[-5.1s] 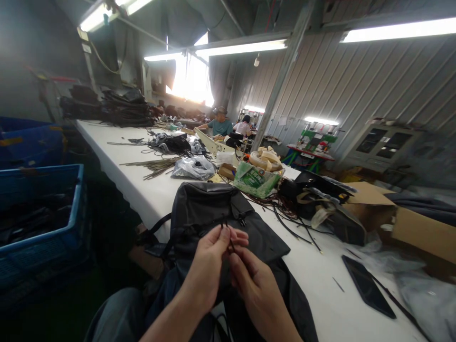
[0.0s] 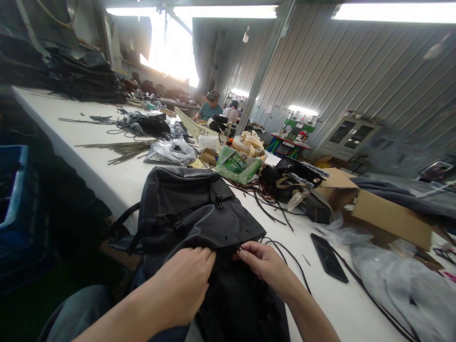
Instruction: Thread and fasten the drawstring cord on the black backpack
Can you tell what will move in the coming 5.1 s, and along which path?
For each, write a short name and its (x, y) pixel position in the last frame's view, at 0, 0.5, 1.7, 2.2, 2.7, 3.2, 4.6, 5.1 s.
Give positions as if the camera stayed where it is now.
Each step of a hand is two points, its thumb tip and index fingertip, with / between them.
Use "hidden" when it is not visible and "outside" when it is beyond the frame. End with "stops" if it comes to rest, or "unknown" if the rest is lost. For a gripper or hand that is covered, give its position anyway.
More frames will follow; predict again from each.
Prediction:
black backpack: (207, 242) (204, 242) (203, 241) stops
black drawstring cord: (286, 253) (291, 265) (291, 268) (289, 266) (287, 266) (286, 264) stops
left hand: (205, 284)/(218, 263) (213, 279)/(208, 278) (205, 254)/(207, 261) (205, 254)/(206, 261) (204, 254)/(207, 261) (203, 255)/(205, 262) (205, 254)/(207, 262) (207, 256)/(213, 261)
right hand: (237, 250)/(235, 259) (231, 257)/(231, 259) (226, 263)/(222, 265) (224, 263)/(221, 267) (221, 265)/(219, 269) (222, 266)/(221, 272) (215, 261)/(216, 270) (216, 262)/(214, 271)

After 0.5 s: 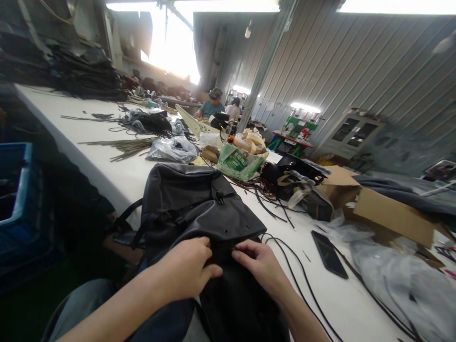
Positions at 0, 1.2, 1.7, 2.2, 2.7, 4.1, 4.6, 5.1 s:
black drawstring cord: (292, 261) (292, 264) (290, 262) (289, 262) (287, 260) (283, 261) (285, 262) (305, 272)
left hand: (215, 274)/(211, 273) (207, 249)/(209, 257) (207, 249)/(209, 256) (207, 249)/(209, 257) (205, 251)/(207, 257) (207, 249)/(209, 257) (209, 252)/(215, 257) (224, 230)/(228, 237)
right hand: (233, 253)/(233, 255) (228, 258)/(224, 261) (226, 259)/(223, 262) (223, 260)/(221, 264) (224, 261)/(223, 267) (217, 256)/(218, 265) (218, 258)/(216, 266) (262, 243)/(260, 244)

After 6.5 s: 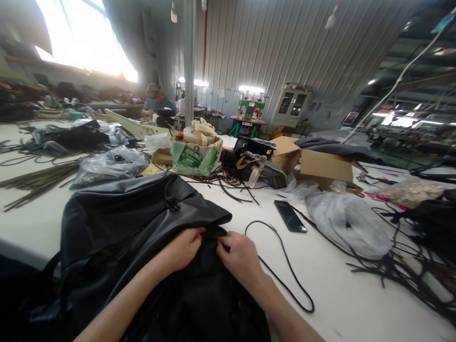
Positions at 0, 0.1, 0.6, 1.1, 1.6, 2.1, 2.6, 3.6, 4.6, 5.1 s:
black drawstring cord: (284, 253) (285, 253) (284, 253) (284, 252) (283, 251) (284, 253) (282, 253) (254, 254) (240, 247) (178, 214)
left hand: (200, 236)/(209, 231) (201, 236)/(209, 232) (203, 237)/(209, 236) (206, 239)/(209, 239) (209, 239)/(212, 230) (208, 235)/(213, 236) (211, 233)/(221, 238) (180, 218)/(185, 207) (180, 236)/(192, 229) (160, 280)/(163, 239)
right hand: (221, 242)/(219, 250) (221, 242)/(219, 250) (217, 240)/(216, 247) (216, 241)/(215, 251) (216, 241)/(215, 251) (216, 242)/(213, 250) (216, 239)/(208, 231) (181, 241)/(182, 259) (167, 254)/(162, 265) (180, 139)/(183, 164)

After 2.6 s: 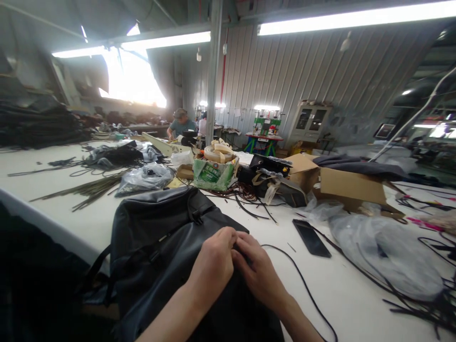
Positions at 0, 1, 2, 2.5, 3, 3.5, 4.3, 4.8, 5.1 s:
black backpack: (187, 264) (187, 264) (187, 264) (188, 266) (182, 268) (158, 293) stops
black drawstring cord: (296, 269) (267, 264) (255, 258) (209, 220) (260, 177) (270, 243) (178, 272) (92, 307) (85, 316)
left hand: (228, 244)/(237, 249) (205, 226)/(207, 218) (204, 242)/(211, 239) (183, 283)/(186, 245) (168, 261)/(179, 249) (175, 260)/(187, 242) (182, 244)/(191, 245) (87, 246)/(110, 237) (89, 236)/(99, 221)
right hand: (232, 250)/(225, 242) (205, 246)/(204, 264) (193, 256)/(187, 267) (214, 169)/(212, 184) outside/(314, 17) (294, 103)/(269, 137) (179, 256)/(187, 276) (285, 193)/(291, 194) (157, 267)/(159, 218)

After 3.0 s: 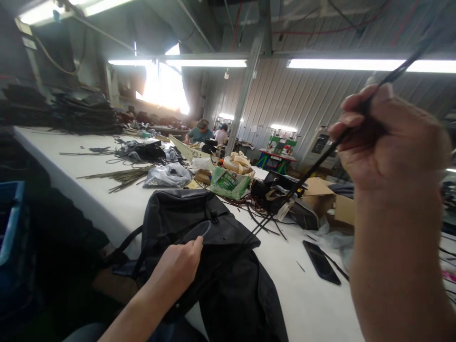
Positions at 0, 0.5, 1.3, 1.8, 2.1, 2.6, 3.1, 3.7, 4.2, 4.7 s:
black backpack: (209, 256) (209, 262) (209, 262) (209, 262) (209, 262) (209, 262) (200, 262) (202, 256) stops
black drawstring cord: (296, 190) (313, 229) (217, 253) (179, 254) (201, 248) (236, 235) (272, 248) (287, 273) stops
left hand: (197, 249)/(204, 242) (219, 242)/(221, 233) (222, 232)/(226, 236) (181, 214)/(182, 213) (204, 204)/(200, 197) (206, 253)/(199, 223) (177, 270)/(181, 278) (180, 274)/(175, 245) (186, 314)/(182, 311) (183, 307)/(179, 302)
right hand: (368, 89)/(353, 100) (338, 149)/(320, 165) (220, 240)/(221, 260) (305, 210)/(309, 213) (231, 234)/(224, 205) (253, 184)/(248, 181) (278, 178)/(277, 175) (194, 276)/(186, 281) (196, 287)/(180, 293) (195, 291)/(186, 299)

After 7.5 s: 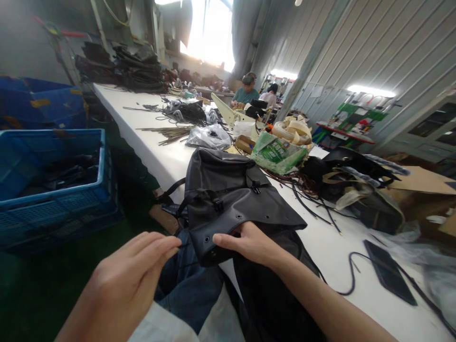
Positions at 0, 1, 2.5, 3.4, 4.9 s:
black drawstring cord: (182, 252) (341, 281) (348, 282) (271, 230) (258, 261)
left hand: (175, 254)/(185, 250) (194, 239)/(199, 251) (210, 242)/(212, 252) (189, 258)/(191, 255) (213, 242)/(227, 224)
right hand: (215, 240)/(216, 239) (216, 247)/(214, 244) (216, 254)/(223, 251) (312, 220)/(309, 218) (262, 258)/(257, 263)

